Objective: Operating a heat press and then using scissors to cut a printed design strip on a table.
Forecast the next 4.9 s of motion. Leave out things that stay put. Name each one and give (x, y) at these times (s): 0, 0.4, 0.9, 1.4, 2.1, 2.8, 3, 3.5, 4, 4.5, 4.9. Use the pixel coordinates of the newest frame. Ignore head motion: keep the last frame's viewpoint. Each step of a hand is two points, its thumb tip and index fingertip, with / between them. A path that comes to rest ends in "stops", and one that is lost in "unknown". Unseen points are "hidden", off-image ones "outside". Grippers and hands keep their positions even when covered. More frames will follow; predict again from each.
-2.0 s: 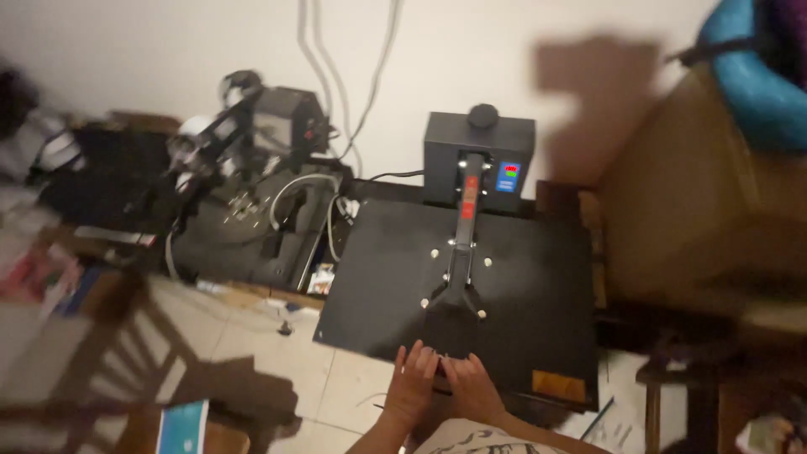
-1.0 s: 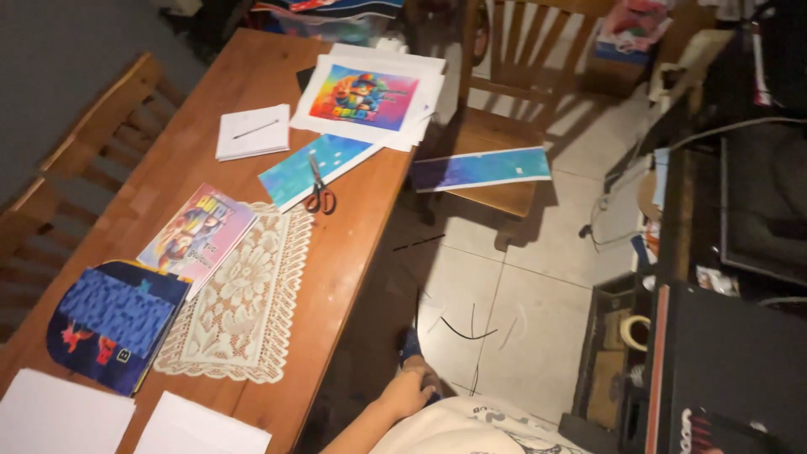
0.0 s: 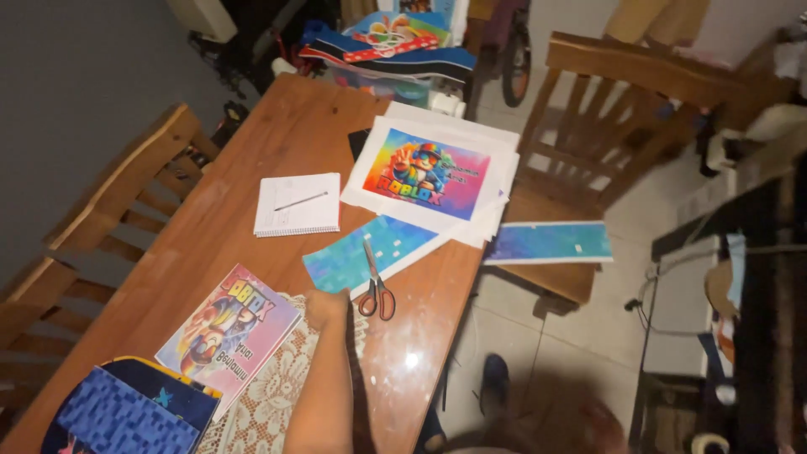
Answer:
scissors with black and red handles: (375, 284) (375, 284) (375, 284) (387, 371) (407, 389) outside outside outside outside outside outside
wide purple and teal pixel-print strip: (372, 250) (374, 266) (381, 312) (391, 307) (390, 341) (441, 435) outside outside outside outside outside
left hand: (348, 288)/(320, 295) (339, 314)/(331, 315) (344, 416)/(331, 424) (343, 372)/(314, 365) (367, 418)/(340, 369) outside/(432, 448) outside outside outside outside outside

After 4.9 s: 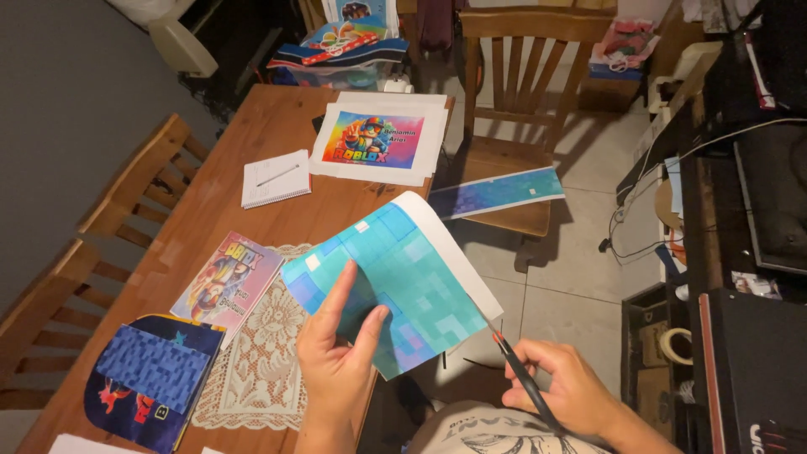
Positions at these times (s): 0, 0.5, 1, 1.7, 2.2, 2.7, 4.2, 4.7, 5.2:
scissors with black and red handles: (509, 354) (509, 358) (515, 357) (525, 364) (526, 366) (532, 374) (540, 375) (550, 378) (558, 374)
wide purple and teal pixel-print strip: (388, 271) (387, 272) (396, 279) (410, 283) (417, 293) (425, 301) (449, 317) (460, 319) (428, 271)
left hand: (384, 312)/(351, 270) (380, 315)/(344, 273) (394, 326)/(360, 285) (406, 335)/(374, 295) (417, 343)/(384, 300) (426, 352)/(397, 307) (447, 372)/(425, 322) (399, 296)/(400, 241) (411, 322)/(377, 261)
right hand: (505, 396)/(517, 383) (500, 392)/(525, 389) (507, 381)/(530, 383) (508, 378)/(538, 382) (505, 377)/(537, 382) (503, 375)/(540, 385) (504, 378)/(526, 384) (520, 377)/(542, 385) (525, 379)/(521, 371)

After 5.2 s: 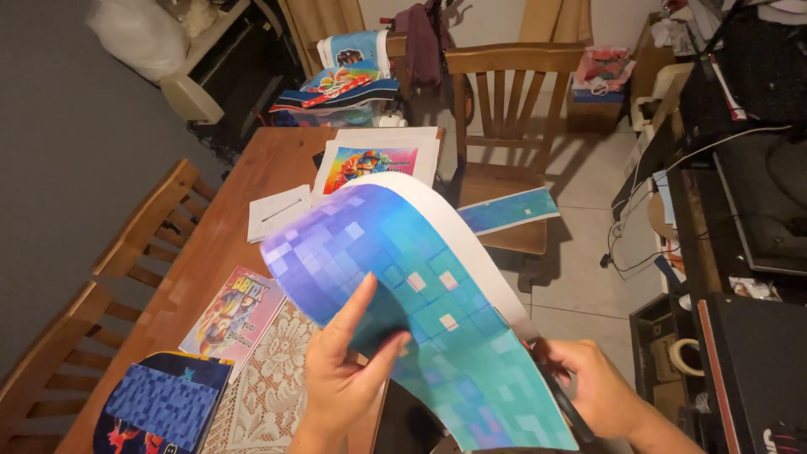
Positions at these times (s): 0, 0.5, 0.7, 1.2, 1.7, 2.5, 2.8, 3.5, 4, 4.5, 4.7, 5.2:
scissors with black and red handles: (552, 382) (546, 381) (548, 379) (547, 373) (546, 363) (545, 358) (541, 351) (540, 331) (545, 327) (544, 334) (544, 332) (551, 339)
wide purple and teal pixel-print strip: (419, 288) (421, 298) (422, 294) (425, 297) (430, 300) (444, 303) (441, 295) (438, 289) (385, 218) (385, 230) (384, 231) (395, 240)
left hand: (406, 337)/(370, 280) (405, 342)/(371, 288) (411, 343)/(376, 289) (418, 351)/(386, 297) (425, 351)/(396, 297) (437, 357)/(413, 304) (436, 353)/(412, 300) (374, 322)/(302, 253) (390, 289)/(340, 230) (393, 297)/(336, 244) (394, 301)/(337, 250) (412, 307)/(358, 264)
right hand: (520, 389)/(517, 382) (517, 390)/(536, 391) (517, 384)/(518, 378) (513, 384)/(518, 378) (509, 375)/(509, 371) (499, 370)/(505, 364) (506, 365)/(517, 363) (511, 339)/(538, 344) (533, 330)/(546, 336) (532, 335)/(559, 342) (527, 338)/(549, 346) (510, 330)/(543, 351)

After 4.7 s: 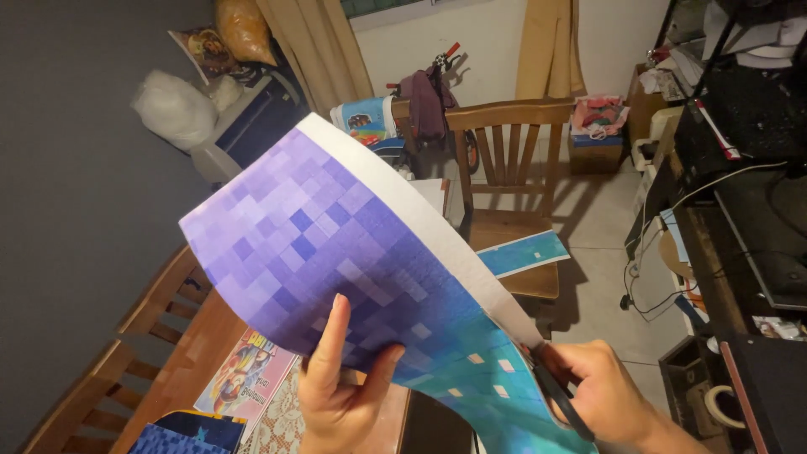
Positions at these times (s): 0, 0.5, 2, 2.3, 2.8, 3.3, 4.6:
scissors with black and red handles: (546, 378) (551, 386) (549, 379) (549, 378) (546, 381) (551, 387) (554, 395)
wide purple and teal pixel-print strip: (385, 284) (394, 293) (411, 308) (410, 306) (408, 310) (421, 326) (435, 340)
left hand: (396, 351)/(341, 304) (412, 356)/(359, 317) (406, 382)/(343, 320) (412, 347)/(369, 307) (417, 356)/(371, 318) (431, 367)/(387, 328) (454, 395)/(420, 351)
right hand: (530, 385)/(552, 393) (510, 377)/(545, 398) (526, 382)/(560, 391) (515, 386)/(548, 388) (532, 389)/(553, 391) (515, 384)/(552, 396) (516, 404)/(553, 399)

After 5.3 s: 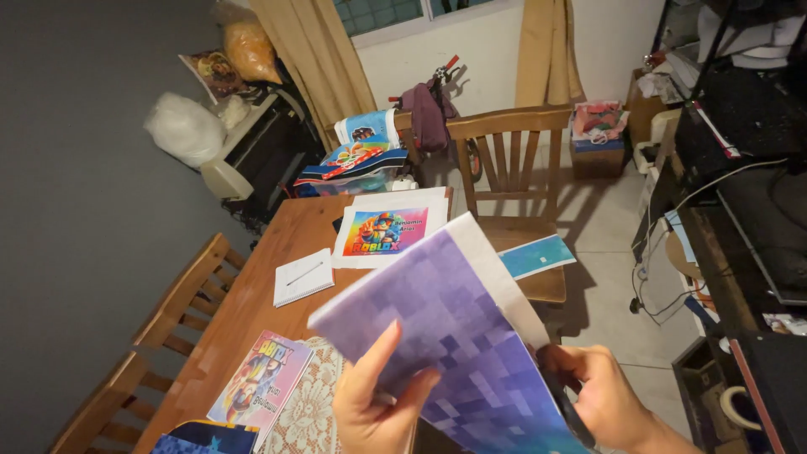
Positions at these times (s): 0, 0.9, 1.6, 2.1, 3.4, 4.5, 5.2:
scissors with black and red handles: (556, 388) (561, 385) (563, 391) (565, 388) (573, 321) (666, 298) (705, 347)
wide purple and teal pixel-print strip: (454, 353) (471, 360) (479, 376) (483, 380) (489, 378) (576, 312) (604, 339)
left hand: (439, 379)/(395, 332) (456, 376)/(422, 340) (468, 391)/(439, 348) (475, 398)/(448, 352) (483, 403)/(463, 351) (491, 414)/(488, 387) (454, 403)/(456, 342)
right hand: (526, 401)/(558, 397) (517, 388)/(542, 392) (525, 392)/(549, 387) (520, 391)/(528, 378) (553, 356)/(546, 347) (623, 279)/(624, 242) (665, 315)/(655, 259)

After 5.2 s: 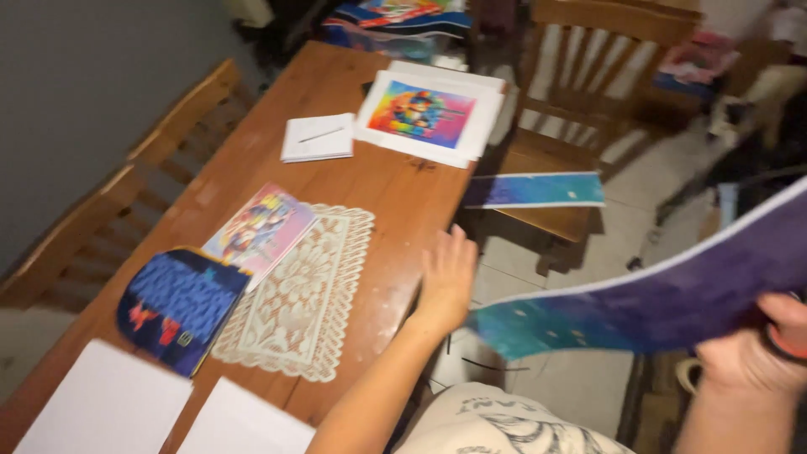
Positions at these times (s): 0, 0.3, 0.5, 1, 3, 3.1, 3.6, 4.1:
scissors with black and red handles: (787, 343) (643, 280) (579, 252) (451, 227) (492, 214) (495, 215) (540, 235) (541, 278)
wide purple and teal pixel-print strip: (662, 300) (600, 269) (503, 249) (167, 287) hidden hidden hidden hidden
narrow purple and teal pixel-print strip: (532, 190) (532, 190) (532, 190) (532, 190) (546, 175) (548, 175) (579, 196) (520, 246)
left hand: (461, 309)/(481, 254) (526, 356)/(539, 323) (453, 315)/(459, 298) (138, 293)/(126, 286) unknown
right hand: (760, 299)/(776, 236) (664, 284)/(663, 249) (547, 251)/(555, 249) (429, 256)/(432, 258) (502, 215)/(497, 209) (504, 213)/(499, 211) (554, 242)/(555, 231) (534, 280)/(552, 276)

